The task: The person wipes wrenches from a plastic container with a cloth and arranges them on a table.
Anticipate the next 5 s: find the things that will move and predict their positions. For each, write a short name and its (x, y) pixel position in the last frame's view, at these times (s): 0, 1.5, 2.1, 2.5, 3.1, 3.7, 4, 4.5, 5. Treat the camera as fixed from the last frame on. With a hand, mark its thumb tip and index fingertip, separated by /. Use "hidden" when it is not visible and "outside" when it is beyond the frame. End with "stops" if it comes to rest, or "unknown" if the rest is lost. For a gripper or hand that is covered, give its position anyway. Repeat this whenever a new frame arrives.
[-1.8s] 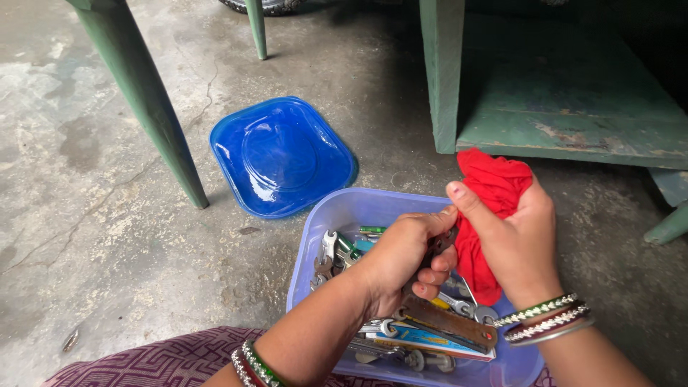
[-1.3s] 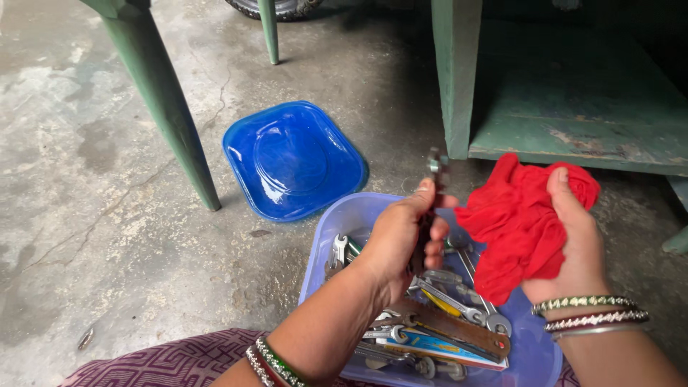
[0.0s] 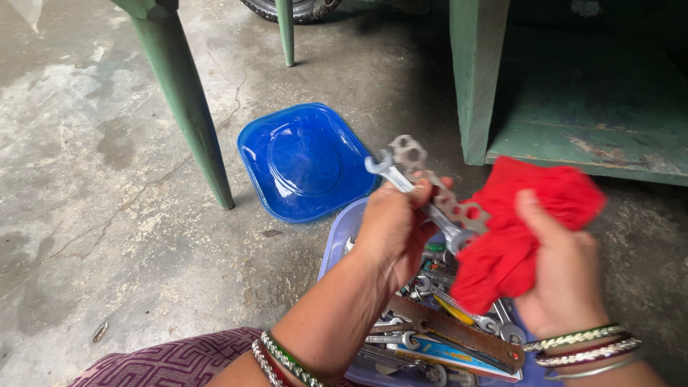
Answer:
red cloth: (518, 228) (526, 232) (459, 226) (534, 207) (530, 228) (517, 224) (461, 229) (505, 217) (500, 217)
bunch of metal wrenches: (428, 198) (429, 214) (430, 264) (466, 235) (465, 243) (433, 231) (432, 251) (453, 256) (448, 256)
left hand: (426, 180)/(436, 176) (428, 189)/(440, 195) (447, 216)/(467, 214) (469, 226)/(484, 227) (476, 232)/(483, 234) (433, 181)/(443, 205) (438, 191)/(457, 223) (462, 196)/(479, 243) (456, 194)/(473, 233)
right hand: (522, 196)/(511, 183) (565, 198)/(545, 198) (457, 224)/(455, 199) (547, 186)/(545, 165) (560, 198)/(556, 183) (524, 205)/(530, 174) (454, 240)/(449, 223) (503, 208)/(510, 183) (500, 222)/(492, 195)

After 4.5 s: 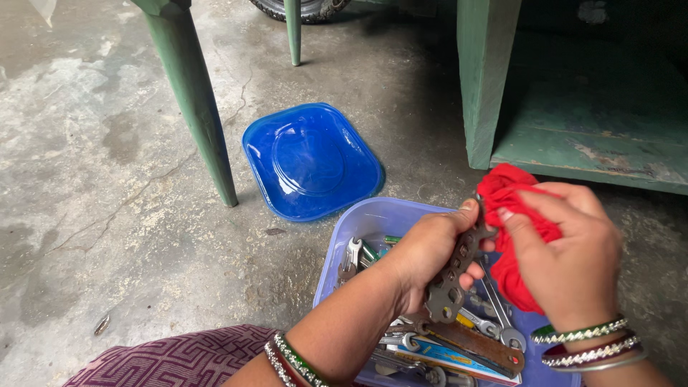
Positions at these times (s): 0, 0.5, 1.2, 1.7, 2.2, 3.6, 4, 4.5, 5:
red cloth: (514, 220) (509, 221) (447, 230) (469, 245) (512, 257) (472, 206) (488, 245) (505, 263) (499, 260)
bunch of metal wrenches: (460, 258) (455, 258) (410, 199) (432, 199) (452, 206) (403, 189) (421, 197) (437, 223) (423, 214)
left hand: (471, 199)/(487, 246) (465, 197)/(481, 236) (410, 175)/(446, 177) (425, 158)/(454, 181) (453, 183)/(450, 179) (428, 182)/(430, 187) (436, 187)/(437, 189) (417, 183)/(424, 191) (427, 189)/(435, 199)
right hand: (512, 212)/(520, 187) (509, 226)/(502, 199) (431, 256)/(433, 211) (452, 267)/(446, 210) (513, 223)/(498, 209) (443, 257)/(453, 206) (454, 259)/(462, 214) (482, 242)/(479, 217) (495, 227)/(493, 210)

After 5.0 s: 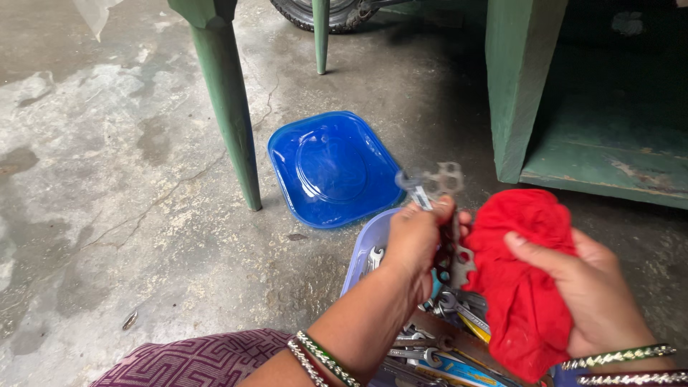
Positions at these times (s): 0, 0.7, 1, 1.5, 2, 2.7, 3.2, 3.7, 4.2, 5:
red cloth: (521, 274) (510, 253) (510, 262) (495, 283) (495, 273) (603, 243) (470, 243) (492, 233) (468, 249) (506, 255)
bunch of metal wrenches: (443, 224) (471, 274) hidden hidden hidden (448, 242) (450, 224) (452, 204) (426, 184) (450, 220)
left hand: (448, 199)/(456, 209) (480, 199)/(508, 225) (491, 189)/(492, 227) (465, 177)/(477, 226) (485, 185)/(466, 212) (491, 238)/(475, 241) (455, 204)/(475, 227) (467, 206)/(511, 218) (443, 182)/(485, 190) (452, 192)/(453, 193)
right hand: (518, 240)/(515, 222) (532, 218)/(534, 211) (514, 235)/(517, 210) (483, 263)/(484, 252) (496, 257)/(498, 248) (665, 204)/(628, 183) (478, 239)/(473, 225) (480, 241)/(484, 209) (442, 265)/(443, 217) (518, 236)/(498, 223)

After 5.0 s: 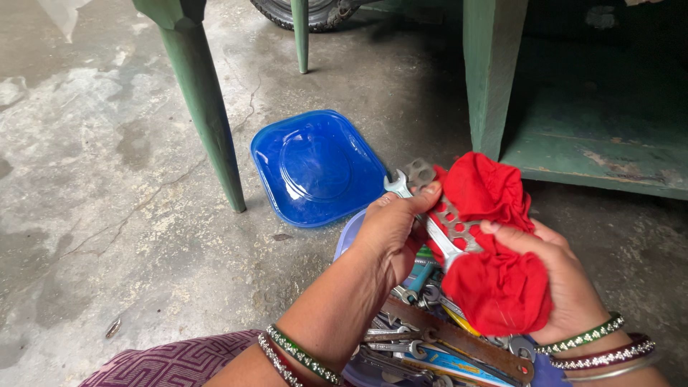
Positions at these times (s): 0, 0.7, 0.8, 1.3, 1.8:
red cloth: (490, 247) (488, 263) (481, 285) (472, 273) (468, 275)
bunch of metal wrenches: (434, 215) (409, 212) (410, 213) (404, 226) (405, 212)
left hand: (435, 187)/(437, 188) (397, 181)/(407, 192) (402, 178)/(410, 190) (405, 170)/(410, 188) (394, 161)/(410, 153)
right hand: (500, 228)/(482, 216) (489, 234)/(486, 216) (482, 232)/(467, 237) (477, 234)/(471, 216) (471, 234)/(452, 215)

